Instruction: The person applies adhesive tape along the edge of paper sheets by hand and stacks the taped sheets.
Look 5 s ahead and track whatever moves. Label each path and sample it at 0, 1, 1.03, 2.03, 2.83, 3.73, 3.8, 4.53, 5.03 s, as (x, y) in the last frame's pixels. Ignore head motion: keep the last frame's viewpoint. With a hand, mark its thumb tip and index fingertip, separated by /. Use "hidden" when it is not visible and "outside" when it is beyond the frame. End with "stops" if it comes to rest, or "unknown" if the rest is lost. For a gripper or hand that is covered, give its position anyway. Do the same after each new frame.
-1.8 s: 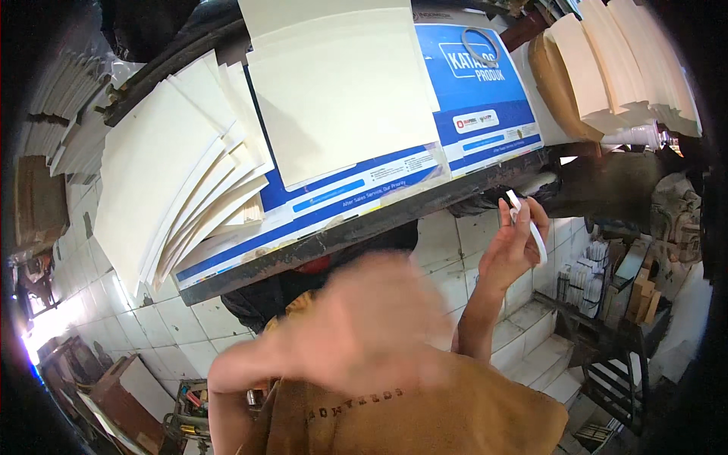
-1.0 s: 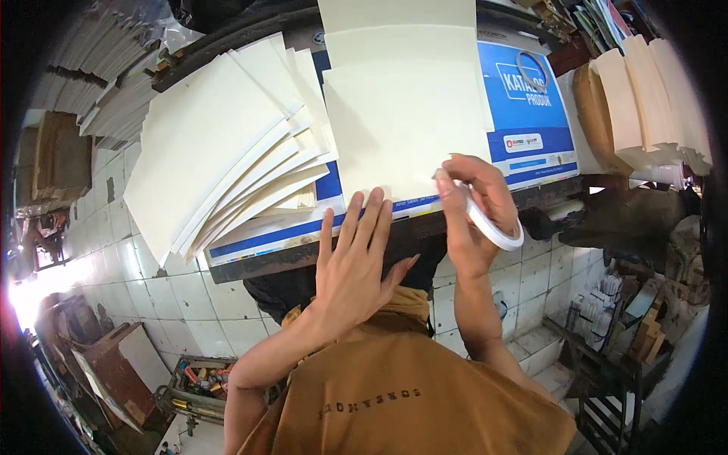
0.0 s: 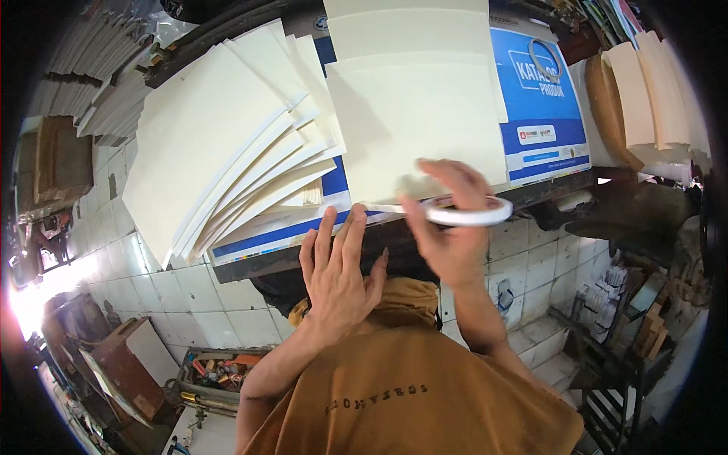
white adhesive tape roll: (466, 210) (553, 176) (553, 176) (535, 213) (581, 288) (558, 267) (550, 262) (443, 214) (476, 198)
cream paper sheet: (416, 125) (427, 127) (427, 126) (440, 115) (512, 143) (214, 139) stops
cream paper sheet: hidden hidden hidden hidden (513, 196) (430, 126) stops
left hand: (377, 256)/(355, 211) (369, 259)/(347, 211) (367, 259)/(347, 212) (471, 199)/(468, 148) (437, 203)/(455, 153) (459, 166)/(451, 117) (454, 169)/(445, 119) (360, 231)/(348, 193) (376, 238)/(369, 193)
right hand: (408, 198)/(422, 167) (512, 170)/(520, 154) (512, 170)/(519, 154) (492, 199)/(500, 184) (573, 262)/(579, 255) (552, 237)/(558, 225) (544, 231)/(550, 218) (388, 194)/(384, 171) (427, 185)/(441, 161)

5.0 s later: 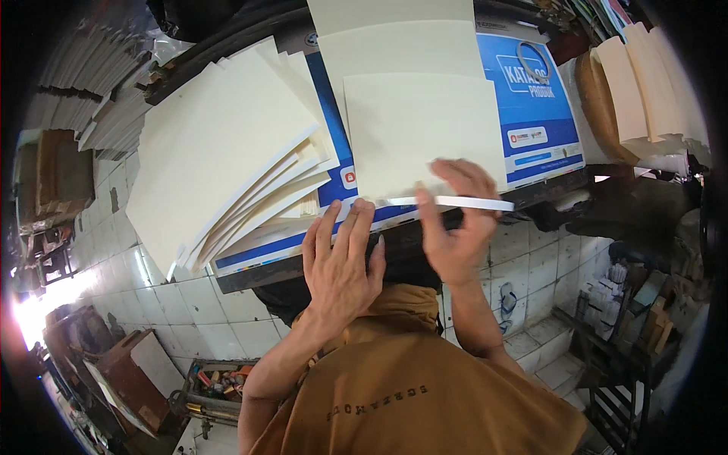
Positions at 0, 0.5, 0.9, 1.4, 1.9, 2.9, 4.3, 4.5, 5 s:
white adhesive tape roll: (469, 204) (548, 199) (544, 194) (541, 194) (514, 213) (532, 211) (547, 266) (552, 265) (562, 261)
cream paper sheet: (424, 134) (429, 135) (430, 133) (430, 133) (419, 132) (437, 118) (61, 145) (234, 116) (280, 116)
cream paper sheet: hidden hidden hidden hidden hidden hidden (463, 90) (463, 90) (432, 102)
left hand: (374, 246)/(365, 202) (368, 247)/(367, 202) (367, 247)/(365, 203) (373, 250)/(363, 204) (454, 195)/(450, 147) (463, 192)/(455, 143) (128, 221)/(113, 192) (247, 174)/(225, 149) (424, 174)/(412, 120)
right hand: (421, 193)/(433, 169) (514, 183)/(530, 166) (503, 181)/(515, 163) (500, 183)/(506, 164) (476, 199)/(485, 190) (493, 203)/(502, 187) (542, 232)/(548, 222) (546, 232)/(552, 222) (555, 219)/(567, 204)

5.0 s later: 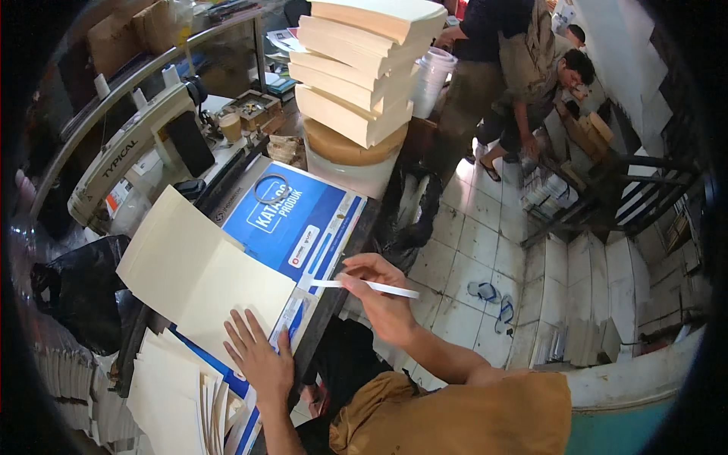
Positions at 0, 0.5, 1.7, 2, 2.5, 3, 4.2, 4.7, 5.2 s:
white adhesive tape roll: (387, 289) (304, 312) (295, 306) (300, 299) (304, 304) (303, 350) (297, 344) (322, 243) (329, 254)
cream paper sheet: (233, 301) (239, 311) (238, 317) (236, 309) (231, 325) (236, 325) (236, 321) (240, 319) (243, 317)
left hand: (280, 332)/(244, 312) (278, 367)/(242, 349) (272, 371)/(245, 354) (280, 367)/(247, 352) (298, 381)/(262, 367) (300, 391)/(251, 387) (299, 389)/(261, 379) (305, 390)/(263, 375) (304, 393)/(267, 375)
right hand: (346, 281)/(345, 261) (260, 308)/(256, 291) (254, 302)/(253, 281) (259, 295)/(258, 274) (269, 304)/(265, 287) (278, 366)/(256, 352) (272, 358)/(249, 349) (306, 266)/(293, 251) (303, 272)/(293, 262)

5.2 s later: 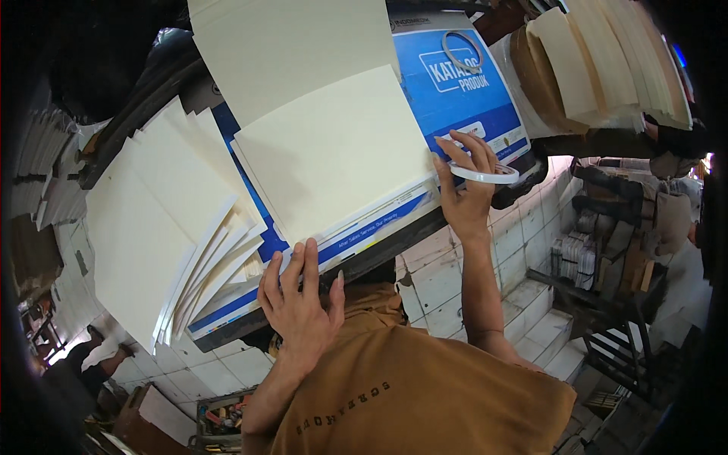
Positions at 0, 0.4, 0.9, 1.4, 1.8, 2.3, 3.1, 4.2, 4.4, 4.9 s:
white adhesive tape roll: (485, 172) (481, 172) (466, 217) (477, 225) (529, 261) (550, 264) (386, 248) (374, 236) (458, 221) (500, 232)
cream paper sheet: (334, 154) (333, 154) (325, 174) (330, 172) (326, 175) (294, 112) (146, 231) stops
cream paper sheet: hidden hidden hidden hidden hidden (319, 182) (319, 182) (321, 166) (321, 170) (338, 167)
left hand: (332, 281)/(310, 242) (332, 282)/(309, 243) (405, 221)/(396, 167) (406, 218)/(388, 169) (394, 212)/(353, 150) (313, 253)/(303, 171) (316, 300)/(299, 269) (324, 285)/(286, 249) (325, 284)/(285, 249) (330, 280)/(299, 242)
right hand: (438, 159)/(440, 141) (436, 159)/(437, 140) (416, 207)/(420, 190) (434, 211)/(434, 196) (510, 239)/(512, 228) (539, 236)/(542, 225) (328, 241)/(317, 229) (322, 240)/(319, 222) (406, 215)/(416, 189) (458, 218)/(467, 198)

